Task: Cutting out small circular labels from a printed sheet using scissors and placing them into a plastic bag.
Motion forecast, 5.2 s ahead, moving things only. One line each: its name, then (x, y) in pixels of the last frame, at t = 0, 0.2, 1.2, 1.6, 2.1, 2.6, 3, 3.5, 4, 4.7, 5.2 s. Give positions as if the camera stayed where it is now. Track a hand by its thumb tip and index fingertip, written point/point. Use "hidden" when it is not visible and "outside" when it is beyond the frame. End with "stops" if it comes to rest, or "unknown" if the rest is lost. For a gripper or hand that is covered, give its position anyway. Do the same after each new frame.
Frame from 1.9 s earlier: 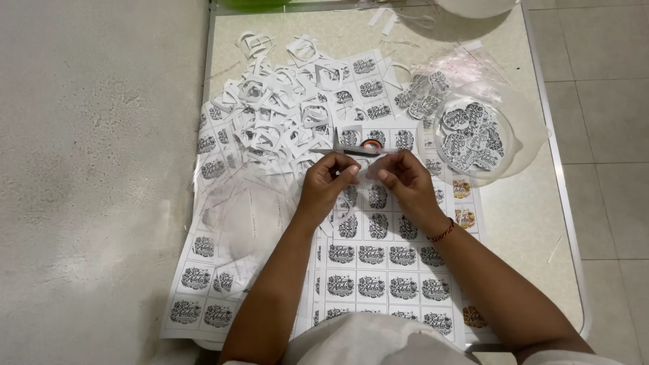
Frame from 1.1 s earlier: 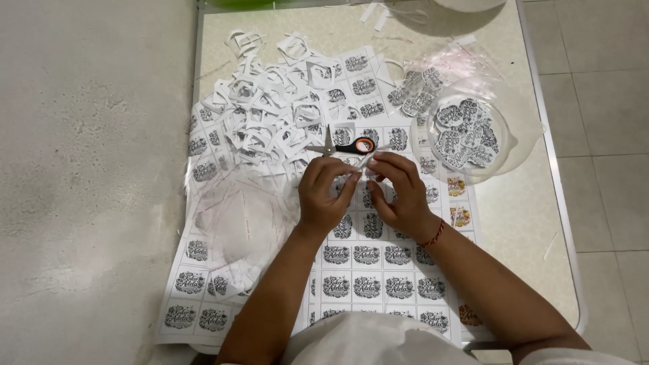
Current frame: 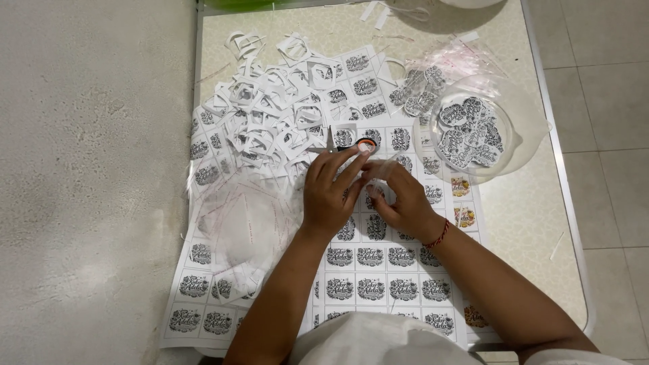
clear plastic bag: (373, 177) (371, 178) (370, 185) (370, 182) (373, 167) (355, 173) (362, 174) (360, 169) (359, 169) (331, 160) (333, 159)
left hand: (365, 173)/(367, 152) (360, 172)/(365, 149) (358, 174)/(362, 162) (350, 175)/(359, 155) (330, 170)/(308, 132) (318, 159)/(326, 130) (322, 158)/(332, 133) (340, 183)/(326, 129) (344, 171)/(340, 139) (308, 152)/(317, 137) (306, 150)/(319, 137)
right hand: (369, 186)/(363, 177) (369, 192)/(358, 184) (365, 204)/(349, 187) (362, 202)/(348, 189) (362, 200)/(352, 158) (359, 213)/(338, 176) (356, 207)/(339, 172) (356, 205)/(342, 163) (356, 210)/(338, 171) (460, 134)/(452, 120) (457, 139)/(456, 121)

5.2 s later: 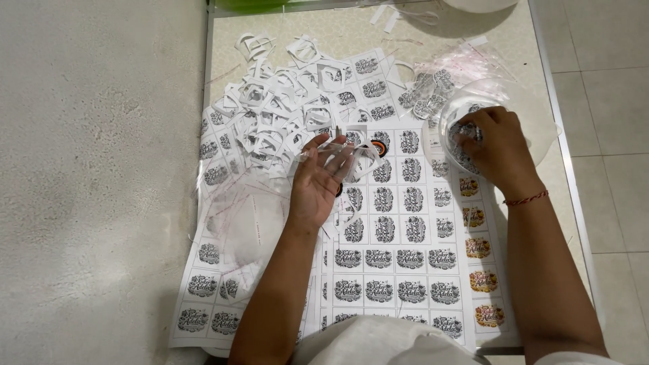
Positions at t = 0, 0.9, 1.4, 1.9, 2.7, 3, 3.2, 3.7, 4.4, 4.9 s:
clear plastic bag: (340, 159) (339, 157) (337, 159) (337, 160) (336, 161) (350, 163) (352, 161) (361, 160) (373, 164) (382, 167)
clear plastic bowl of cut labels: (481, 130) (434, 163) (413, 170) (431, 171) stops
cut-out printed label: hidden hidden hidden hidden (389, 174) (375, 168) (373, 163) (377, 161) (377, 165) (376, 170)
left hand: (314, 150)/(326, 138) (306, 146)/(321, 134) (308, 147)/(322, 134) (314, 150)/(325, 134) (317, 157)/(324, 133) (328, 161)/(332, 134) (336, 164)/(334, 127) (349, 172)/(337, 128) (359, 178)/(356, 140) (364, 179)/(358, 144)
right hand: (463, 141)/(462, 123) (404, 198)/(407, 199) (404, 172)/(401, 161) (405, 175)/(399, 157) (398, 167)/(395, 151) (380, 163)/(388, 143) (379, 161)/(401, 146) (379, 169)/(397, 144) (382, 170)/(397, 139) (379, 171)/(382, 156)

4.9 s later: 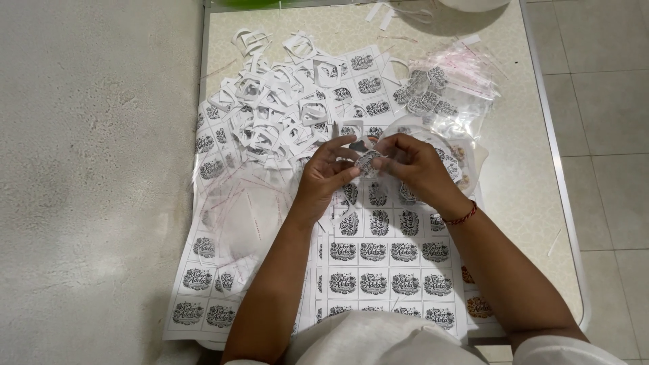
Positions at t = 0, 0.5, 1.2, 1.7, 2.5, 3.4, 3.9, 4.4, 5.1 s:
clear plastic bag: (375, 160) (387, 164) (388, 166) (393, 166) (395, 170) (355, 145) (348, 133) (445, 82) (454, 84)
cut-out printed label: (369, 163) (374, 167) (367, 168) (372, 163) (371, 167) (336, 147) (328, 139) (431, 84) (435, 81)
left hand: (358, 172)/(352, 137) (358, 170)/(359, 148) (358, 169)/(354, 149) (354, 163)/(355, 159) (361, 169)/(360, 166) (330, 152)/(329, 149) (324, 147)/(322, 150) (332, 149)/(337, 143) (287, 173)/(309, 161)
right hand: (372, 164)/(376, 150) (378, 166)/(382, 159) (376, 167)/(372, 162) (381, 165)/(380, 160) (377, 169)/(383, 170) (413, 146)/(411, 139) (379, 185)/(372, 128) (453, 79)/(468, 69) (408, 129)/(410, 107)

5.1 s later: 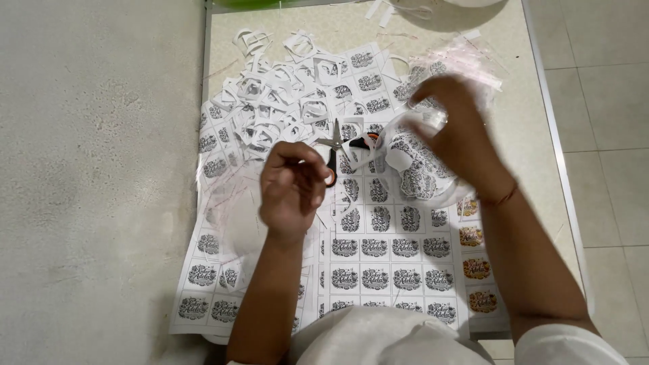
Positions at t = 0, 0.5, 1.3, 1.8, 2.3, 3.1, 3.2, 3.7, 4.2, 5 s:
clear plastic bag: hidden hidden (351, 194) (323, 178) (323, 170) (329, 154) (325, 148) (343, 141) (358, 145) (346, 136)
cut-out printed label: hidden hidden hidden hidden (403, 161) (406, 131) (401, 132) (396, 129) (385, 133) (399, 114)
left hand: (287, 172)/(309, 160) (238, 232)/(271, 223) (371, 180)/(336, 127) (348, 167)/(348, 155) (338, 164)/(337, 153) (340, 156)/(337, 145) (337, 146)/(335, 138) (344, 135)/(343, 137) (350, 139)/(353, 143) (328, 138)/(329, 140)
right hand: (408, 127)/(410, 105) (303, 297)/(296, 304) (382, 181)/(357, 163) (413, 148)/(407, 134) (401, 174)/(398, 157) (417, 125)/(410, 121) (417, 129)/(406, 121) (407, 126)/(407, 122) (394, 135)/(393, 128) (420, 117)/(409, 112)

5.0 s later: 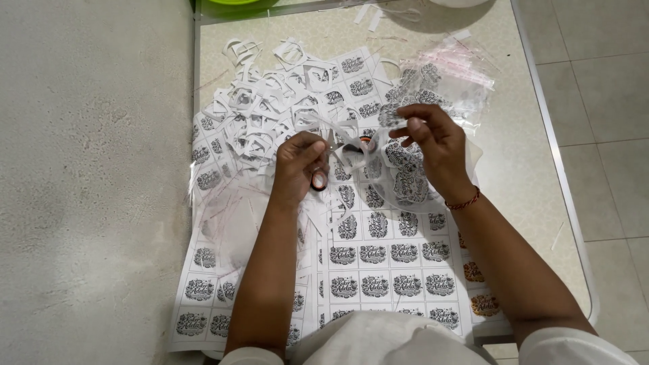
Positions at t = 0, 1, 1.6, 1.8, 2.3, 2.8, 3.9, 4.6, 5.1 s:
clear plastic bag: (340, 140) (355, 160) (360, 162) (363, 161) (363, 151) (364, 152) (369, 152) (377, 153) (377, 153)
cut-out printed label: (391, 116) (357, 162) (355, 165) (356, 165) (357, 141) (349, 146) (342, 155) (357, 151) (352, 151)
left hand: (321, 142)/(323, 144) (348, 166)/(344, 166) (350, 165)/(346, 161) (351, 166)/(350, 157) (342, 149)/(341, 145) (343, 150)/(341, 147) (349, 154)/(346, 151) stops
right hand: (413, 118)/(402, 113) (384, 151)/(364, 154) (379, 157)/(365, 166) (374, 161)/(362, 169) (383, 149)/(363, 142) (379, 151)/(361, 143) (375, 163)/(357, 151) (381, 148)/(372, 149) (381, 151)/(371, 152)

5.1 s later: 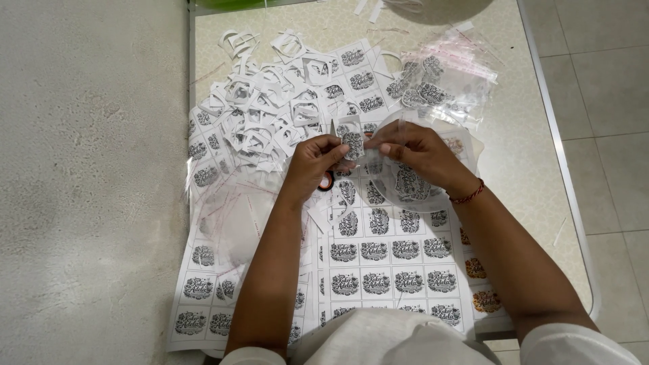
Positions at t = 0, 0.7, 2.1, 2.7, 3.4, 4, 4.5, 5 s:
clear plastic bag: (377, 148) (378, 149) (387, 149) (386, 147) (384, 153) (383, 154) (382, 152) (357, 131)
cut-out printed label: (352, 146) (354, 149) (364, 149) (363, 148) (364, 156) (365, 155) (359, 156) (334, 135)
left hand: (346, 147)/(345, 147) (349, 149)/(348, 149) (362, 165)/(358, 170) (356, 156)/(356, 157) (359, 161)/(357, 159) (361, 164)/(359, 160) (357, 159)/(358, 156) (332, 136)/(329, 142)
right hand: (382, 147)/(371, 147) (376, 153)/(376, 155) (377, 159)/(372, 152) (377, 157)/(375, 151) (376, 157)/(372, 153) (374, 155)/(376, 152) (371, 158)/(369, 152) (407, 116)/(411, 93)

